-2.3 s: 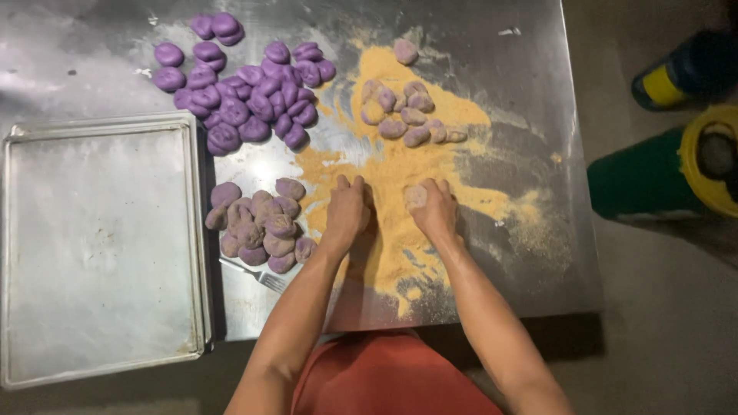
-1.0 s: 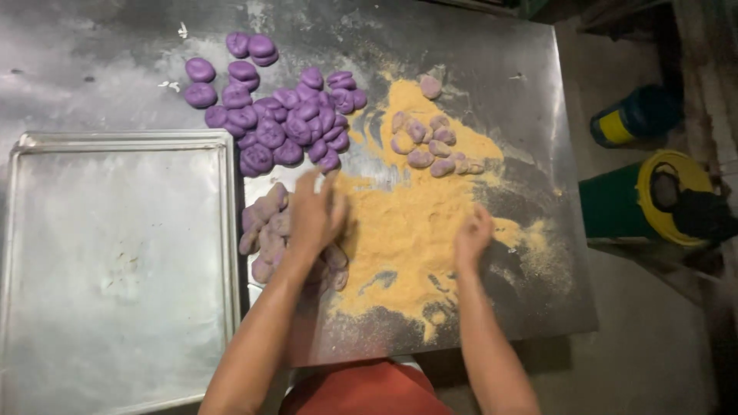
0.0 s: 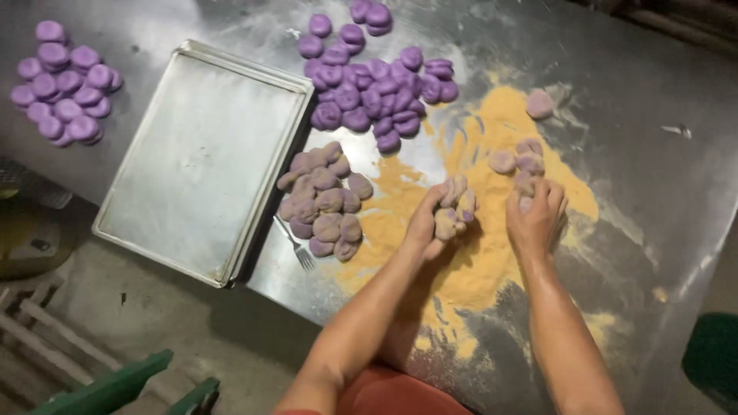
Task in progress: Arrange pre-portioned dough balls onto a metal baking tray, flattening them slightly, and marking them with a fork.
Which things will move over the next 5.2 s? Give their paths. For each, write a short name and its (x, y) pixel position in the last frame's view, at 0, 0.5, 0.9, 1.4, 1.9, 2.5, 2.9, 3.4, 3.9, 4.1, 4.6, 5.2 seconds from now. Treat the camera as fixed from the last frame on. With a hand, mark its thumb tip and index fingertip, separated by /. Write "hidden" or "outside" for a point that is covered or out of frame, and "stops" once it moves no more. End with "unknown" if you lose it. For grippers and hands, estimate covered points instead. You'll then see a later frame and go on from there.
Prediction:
pale crumb-coated dough ball: (539, 105) (539, 105) (539, 105) (539, 105) (539, 105) (539, 105) (564, 143) (496, 170) (301, 229) hidden hidden hidden
handful of crumb-coated dough balls: (453, 209) (359, 179) (346, 188) hidden hidden hidden hidden hidden hidden hidden hidden hidden
handful of crumb-coated dough balls: (527, 189) (531, 207) (366, 218) hidden hidden hidden hidden hidden hidden hidden hidden hidden
small cluster of crumb-coated dough balls: (519, 158) (519, 158) (519, 158) (519, 158) (519, 158) (537, 186) (549, 196) (485, 192) (312, 233) hidden hidden hidden
crumb-coated dough ball: hidden hidden (480, 232) (480, 232) (480, 232) (537, 252) (594, 215) (564, 193) (305, 254) (273, 244) hidden hidden
oval dusted purple dough ball: hidden hidden (368, 186) (381, 207) stops
handful of purple dough balls: (395, 114) (395, 114) (395, 114) (395, 114) (395, 114) (395, 114) (395, 114) (395, 114) (395, 114) (395, 114) (395, 114) (381, 131)
left hand: (444, 187)/(461, 186) (358, 183)/(354, 175) (350, 191)/(349, 171) (356, 214)/(363, 197) (372, 251)/(376, 225) (517, 201)/(527, 177) (539, 142)/(542, 132) (491, 170)/(499, 155) (315, 225)/(315, 215) (287, 223)/(283, 205) (352, 128)/(373, 136) (363, 139)/(381, 107)
right hand: (514, 197)/(530, 183) (521, 196)/(530, 190) (362, 216)/(375, 197) (383, 240)/(395, 212) (396, 261)/(405, 231) (526, 247)/(544, 234) (567, 217)/(570, 205) (539, 202)/(559, 191) (332, 240)/(349, 217) (310, 233)/(323, 207) (375, 192)/(390, 173) (381, 120)/(394, 122)

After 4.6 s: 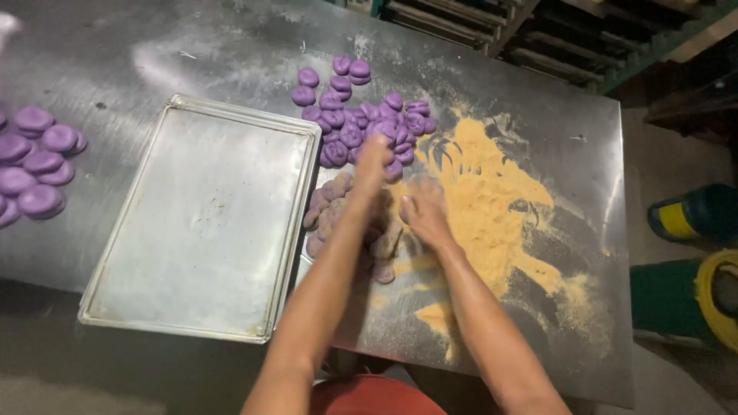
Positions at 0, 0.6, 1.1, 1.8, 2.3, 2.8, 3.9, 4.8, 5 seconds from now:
handful of purple dough balls: (394, 148) (383, 142) (461, 215) (457, 233) (472, 235) (465, 243) (478, 236) (465, 249) (473, 247)
lightly dusted purple dough ball: hidden hidden hidden hidden hidden (443, 240) hidden (407, 243) (407, 243)
left hand: (378, 138)/(389, 143) (373, 148)/(383, 116) (460, 224)/(466, 189) (453, 248)/(444, 205) (442, 225)/(438, 212) (452, 238)/(447, 230) (472, 255)/(467, 246) (454, 256)/(450, 241) (446, 245)/(449, 229)
right hand: (410, 192)/(416, 173) (384, 129)/(390, 130) (479, 221)/(488, 203) (482, 228)/(489, 207) (499, 239)/(504, 228) (476, 262)/(489, 253) (483, 254)/(485, 242) (494, 267)/(491, 260) (505, 260)/(503, 254)

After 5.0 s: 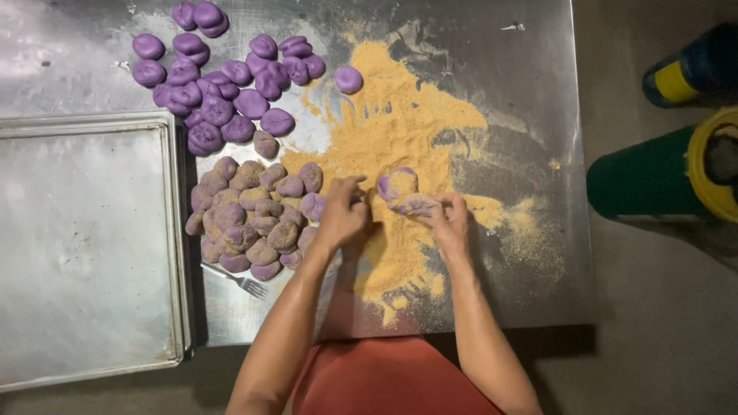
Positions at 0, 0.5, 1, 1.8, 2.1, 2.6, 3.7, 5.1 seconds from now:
handful of purple dough balls: (406, 195) (413, 200) (401, 189) (421, 192) (414, 205) (429, 206) (434, 219) hidden
purple dough ball: hidden hidden hidden (440, 197) (428, 224) (396, 148) stops
left hand: (362, 202)/(365, 183) (386, 217)/(395, 202) (362, 210)/(354, 201) (409, 199)/(401, 170) (397, 201)/(400, 182) (390, 237)/(389, 186) (404, 238)/(400, 207) (349, 165)/(356, 171)
right hand: (432, 206)/(434, 199) (425, 208)/(433, 197) (418, 188)/(421, 176) (430, 184)/(422, 174) (410, 208)/(410, 181) (414, 218)/(443, 189) (447, 200)/(435, 198) (337, 230)/(333, 212)

